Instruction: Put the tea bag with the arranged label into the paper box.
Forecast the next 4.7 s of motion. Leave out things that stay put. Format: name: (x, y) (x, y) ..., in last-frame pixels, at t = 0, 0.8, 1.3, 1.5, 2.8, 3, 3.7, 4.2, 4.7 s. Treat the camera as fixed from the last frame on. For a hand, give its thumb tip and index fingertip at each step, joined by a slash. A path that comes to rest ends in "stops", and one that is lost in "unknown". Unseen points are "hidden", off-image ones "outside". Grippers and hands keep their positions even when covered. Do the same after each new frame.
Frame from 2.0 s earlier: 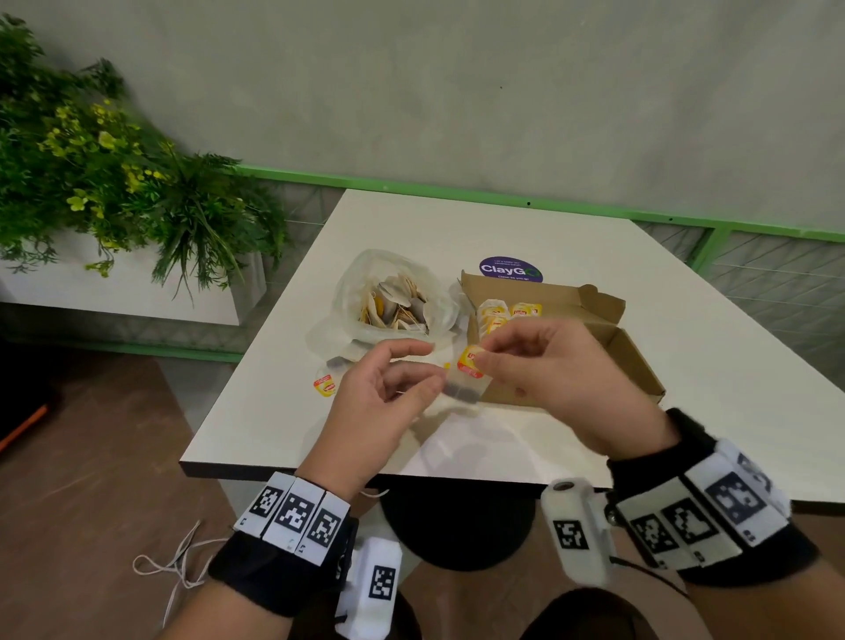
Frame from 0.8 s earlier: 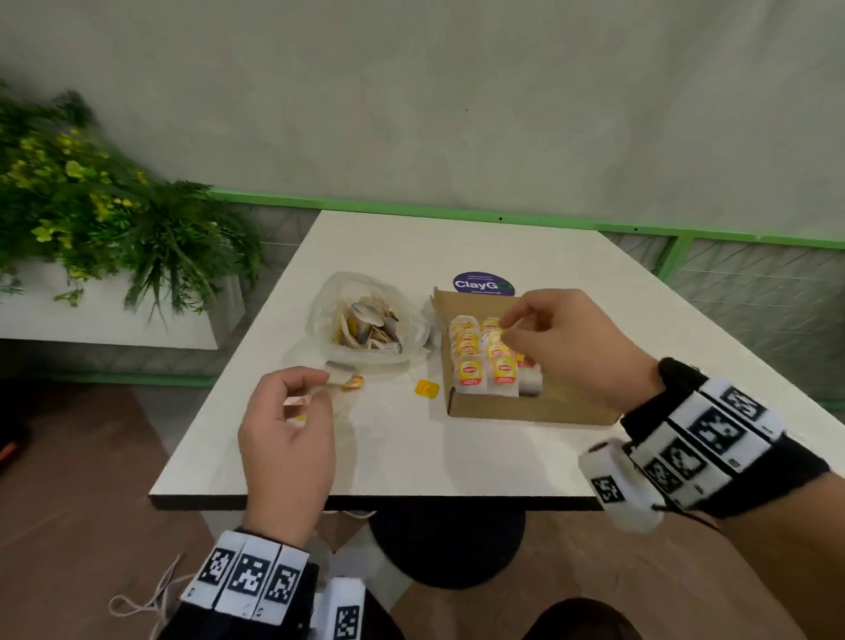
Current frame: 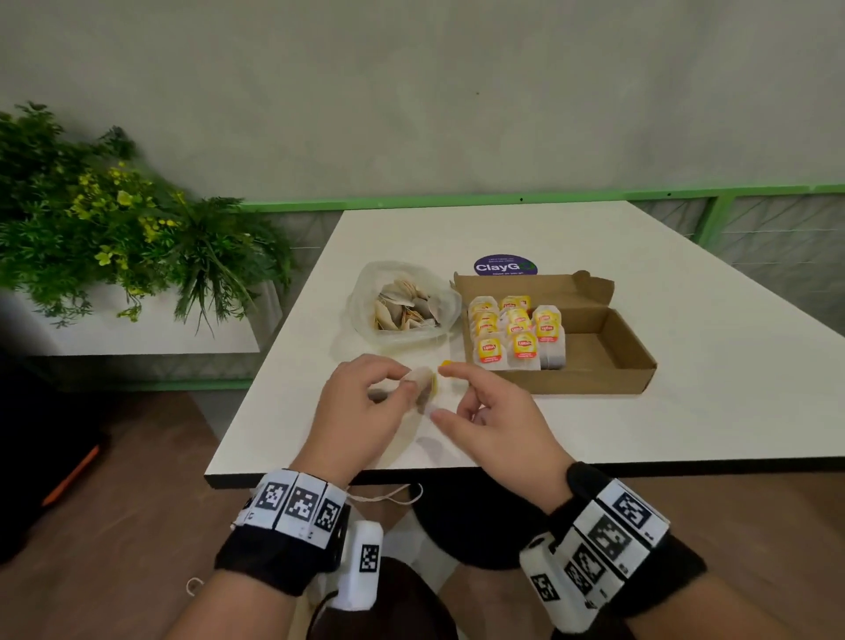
tea bag with yellow label: (419, 385) (428, 407) (423, 408) (424, 407) (415, 405) (409, 389) (382, 381) stops
left hand: (415, 381)/(418, 384) (437, 386)/(444, 392) (437, 379)/(442, 386) (439, 382)/(442, 387) (425, 374)/(429, 379) (414, 362)/(418, 366) (375, 348)/(385, 358) (381, 351)/(391, 361) (385, 342)/(392, 356)
right hand: (435, 410)/(437, 372) (443, 401)/(448, 410) (463, 392)/(465, 398) (460, 394)/(465, 406) (480, 384)/(483, 384) (467, 393)/(456, 384) (477, 374)/(470, 380) (493, 379)/(482, 363) (488, 383)/(483, 374)

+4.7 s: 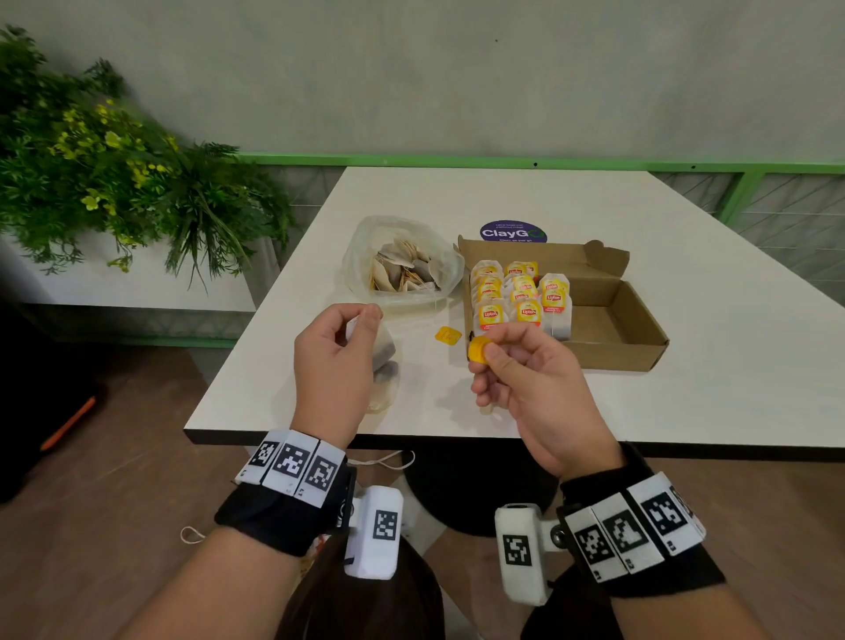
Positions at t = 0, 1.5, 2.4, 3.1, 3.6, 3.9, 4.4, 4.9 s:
tea bag with yellow label: (380, 343) (470, 371) (485, 440) (485, 484) (463, 441) (464, 459) (462, 452) (444, 452)
left hand: (378, 300)/(386, 316) (466, 348)/(477, 338) (487, 451)/(498, 386) (505, 492)/(486, 360) (456, 428)/(483, 429) (461, 439)/(482, 431) (472, 432)/(472, 445) (449, 417)/(467, 438)
right hand: (487, 350)/(482, 341) (617, 406)/(613, 409) (530, 388)/(511, 370) (510, 427)/(493, 411) (513, 407)/(488, 377) (499, 407)/(463, 389) (491, 419)/(457, 390) (470, 433)/(462, 411)

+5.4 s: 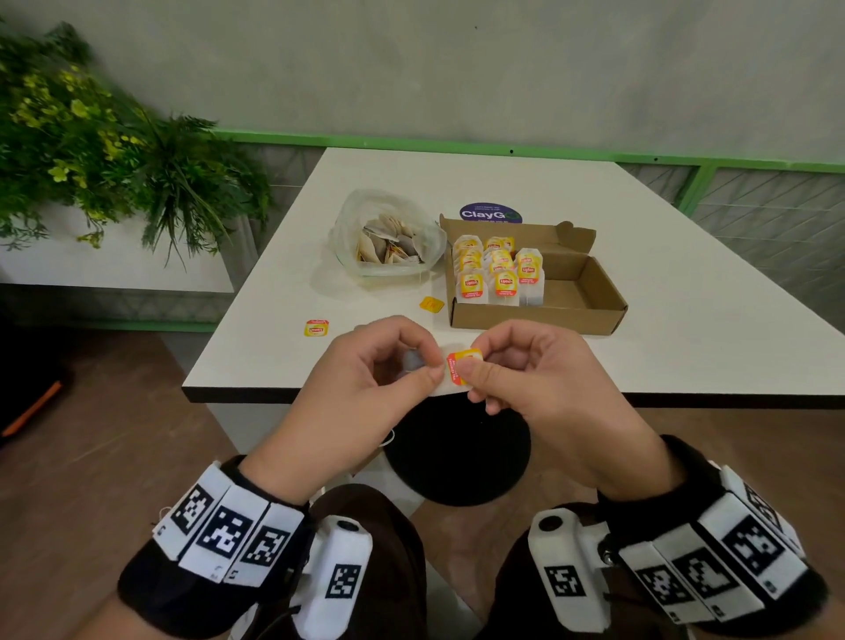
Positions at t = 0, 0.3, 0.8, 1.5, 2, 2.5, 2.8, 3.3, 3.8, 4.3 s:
tea bag with yellow label: (445, 372) (451, 371) (452, 370) (452, 366) (497, 284) (544, 286) (534, 285) stops
tea bag with yellow label: (370, 331) (370, 331) (370, 331) (370, 331) (370, 331) (370, 331) (370, 331) (369, 331) (408, 325) (426, 312)
left hand: (441, 373)/(441, 364) (450, 380)/(451, 362) (452, 379)/(454, 377) (451, 378)/(449, 375) (437, 335)/(440, 302) (340, 307)/(348, 297) (345, 313)/(355, 299) (383, 345)/(386, 324) (419, 347)/(419, 315) (402, 329)/(407, 315)
right hand: (455, 364)/(466, 362) (469, 368)/(470, 360) (465, 367)/(475, 360) (452, 365)/(466, 359) (506, 284)/(514, 263) (542, 286)/(542, 275) (547, 275)/(535, 259) (435, 358)/(429, 344) (420, 335)/(416, 308) (439, 329)/(434, 308)

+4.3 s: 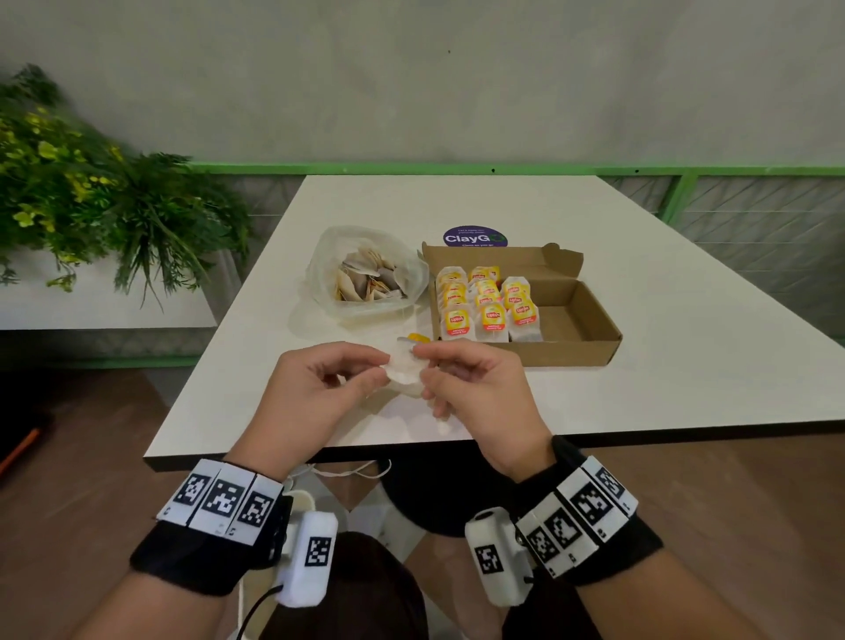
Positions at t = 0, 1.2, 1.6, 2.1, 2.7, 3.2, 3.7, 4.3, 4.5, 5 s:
tea bag with yellow label: (405, 367) (416, 385) (421, 403) (423, 410) (430, 298) (377, 297) (361, 305) (378, 297) (384, 302) (355, 399)
left hand: (384, 377)/(388, 362) (302, 317)/(291, 361) (299, 346)/(294, 361) (352, 344)/(354, 341) (382, 383)/(390, 356) (384, 395)/(376, 350) (376, 378)/(376, 353) (370, 395)/(378, 365) (373, 374)/(374, 361) (359, 360)/(352, 333)
right hand: (425, 374)/(417, 352) (431, 376)/(439, 382) (437, 395)/(438, 400) (423, 400)/(411, 397) (439, 289)/(431, 286) (396, 292)/(387, 273) (373, 293)/(365, 286) (403, 306)/(401, 266) (406, 308)/(404, 270) (374, 403)/(365, 372)

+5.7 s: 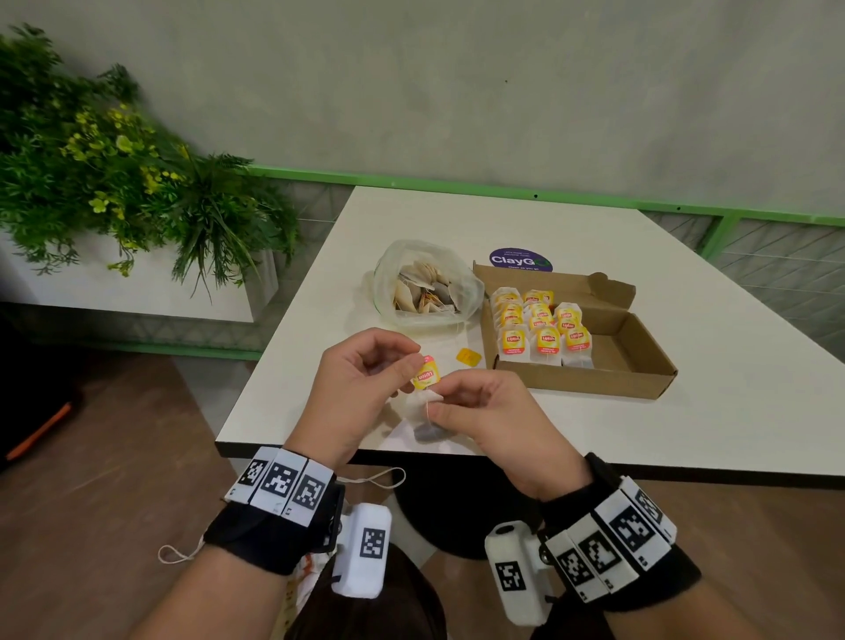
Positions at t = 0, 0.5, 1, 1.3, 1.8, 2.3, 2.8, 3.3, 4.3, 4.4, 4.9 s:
tea bag with yellow label: (425, 409) (434, 402) (448, 395) (433, 387) (430, 386) (436, 393) (444, 392) (438, 381) (435, 388) (440, 386) (449, 386)
left hand: (417, 362)/(415, 352) (420, 363)/(423, 360) (445, 379)/(445, 374) (427, 365)/(432, 365) (417, 356)/(424, 357) (453, 397)/(455, 389) (435, 382)/(443, 367) (433, 389)/(431, 368) (439, 387)/(443, 374) (437, 388)/(441, 376) (440, 390)/(446, 382)
right hand: (428, 409)/(423, 399) (437, 395)/(431, 394) (449, 382)/(458, 373) (439, 390)/(448, 375) (431, 402)/(441, 375) (452, 368)/(441, 381) (458, 370)/(449, 375) (466, 369)/(462, 362) (449, 383)/(450, 371) (446, 394)/(449, 370) (453, 378)/(468, 371)

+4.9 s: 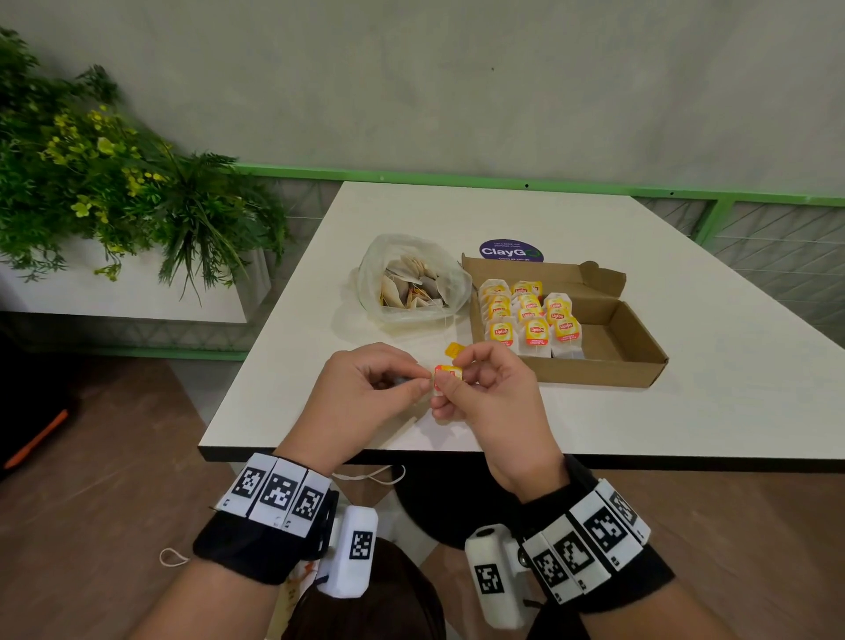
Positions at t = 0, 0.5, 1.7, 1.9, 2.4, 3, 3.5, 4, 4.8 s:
tea bag with yellow label: (436, 381) (433, 382) (581, 339) (572, 340) (570, 339) (568, 347) (566, 342) hidden hidden
clear plastic bag of tea bags: (412, 280) (412, 280) (412, 280) (412, 280) (412, 280) (412, 280) (412, 280) (412, 280) (377, 311)
left hand: (426, 386)/(431, 378) (427, 384)/(431, 375) (421, 377)/(424, 376) (423, 381)/(423, 382) (415, 379)/(424, 384) (417, 379)/(423, 385) (409, 371)/(419, 372) (343, 349)/(335, 318) (343, 319)/(354, 321)
right hand: (440, 373)/(455, 365) (446, 371)/(451, 358) (583, 327)/(580, 323) (568, 343)/(563, 332) (569, 349)/(588, 335) (578, 366)/(576, 355) (572, 353)/(584, 351) (370, 326)/(370, 308) (358, 328)/(373, 321)

